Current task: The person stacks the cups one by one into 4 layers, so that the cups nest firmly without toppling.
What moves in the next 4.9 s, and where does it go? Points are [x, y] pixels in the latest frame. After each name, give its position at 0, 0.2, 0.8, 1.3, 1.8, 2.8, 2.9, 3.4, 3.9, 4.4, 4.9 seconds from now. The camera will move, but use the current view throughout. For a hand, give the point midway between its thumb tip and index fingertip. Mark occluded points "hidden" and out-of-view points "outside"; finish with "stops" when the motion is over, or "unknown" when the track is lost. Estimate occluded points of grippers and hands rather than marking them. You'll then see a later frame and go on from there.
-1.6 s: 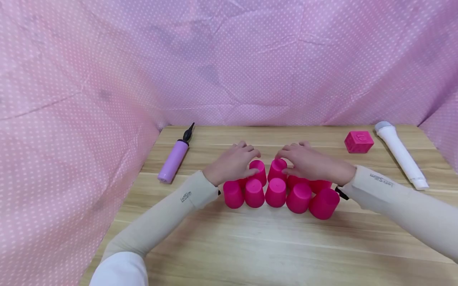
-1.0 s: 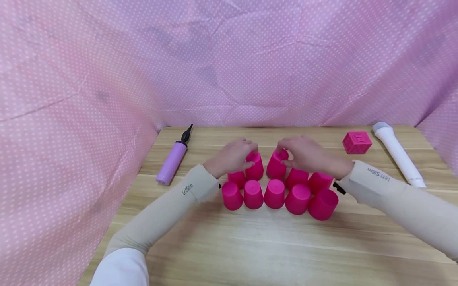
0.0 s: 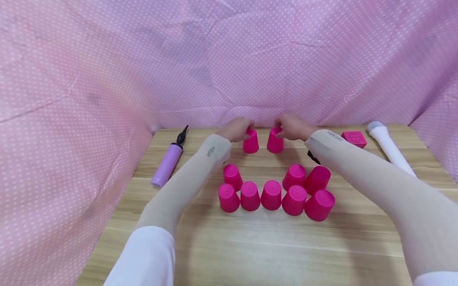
pink plastic cup: [233, 176] [233, 176] [233, 176] [233, 176] [233, 176] [233, 177] [233, 177] [234, 176] [233, 155] [233, 142] [234, 141]
pink plastic cup: [294, 176] [294, 176] [294, 176] [294, 176] [294, 176] [294, 177] [294, 177] [294, 177] [296, 151] [298, 141] [298, 141]
left hand: [250, 135] [251, 135] [249, 132] [229, 162] [226, 175] [227, 177] [227, 177] [228, 176] [228, 151] [229, 137] [230, 136]
right hand: [277, 134] [278, 134] [280, 132] [297, 159] [299, 177] [299, 177] [299, 177] [299, 175] [302, 148] [302, 135] [303, 135]

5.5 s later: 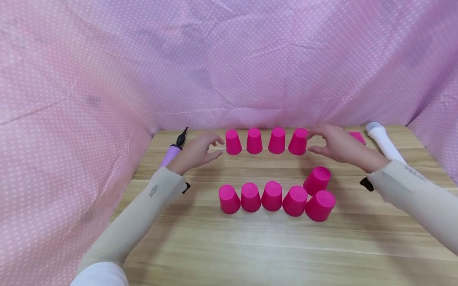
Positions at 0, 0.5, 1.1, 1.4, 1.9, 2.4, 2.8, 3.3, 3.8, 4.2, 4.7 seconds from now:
pink plastic cup: [229, 199] [229, 199] [230, 200] [230, 200] [230, 200] [229, 197] [228, 181] [239, 138] [247, 125] [245, 124] [243, 124]
pink plastic cup: [317, 180] [317, 180] [316, 181] [316, 181] [316, 180] [315, 180] [311, 175] [297, 132] [290, 123] stops
left hand: [221, 150] [224, 187] [225, 195] [225, 198] [225, 199] [223, 195] [223, 177] [237, 134] [245, 118] [242, 115] [241, 115]
right hand: [308, 145] [319, 175] [319, 179] [319, 179] [321, 179] [320, 178] [318, 171] [299, 127] [292, 115] stops

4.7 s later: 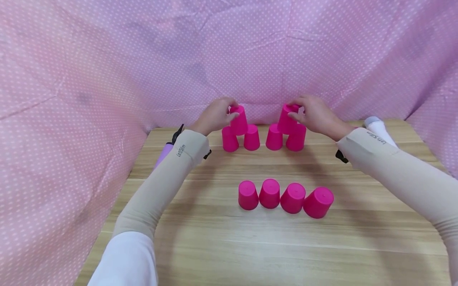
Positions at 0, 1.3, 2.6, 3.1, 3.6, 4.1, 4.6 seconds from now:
pink plastic cup: [248, 195] [248, 195] [248, 196] [249, 196] [248, 196] [246, 189] [243, 156]
pink plastic cup: [270, 193] [270, 193] [269, 195] [269, 195] [269, 195] [267, 188] [271, 147]
left hand: [237, 112] [247, 177] [246, 196] [246, 196] [246, 196] [244, 187] [238, 152]
right hand: [289, 111] [280, 170] [272, 195] [271, 194] [271, 195] [271, 186] [278, 144]

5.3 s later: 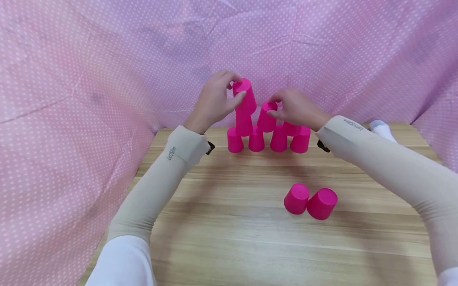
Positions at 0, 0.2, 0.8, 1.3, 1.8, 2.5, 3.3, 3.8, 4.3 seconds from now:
left hand: [242, 88] [244, 85] [249, 84] [252, 86] [248, 81] [285, 169] [298, 195] [299, 198] [300, 200]
right hand: [269, 110] [268, 110] [267, 111] [265, 112] [273, 110] [317, 170] [326, 202] stops

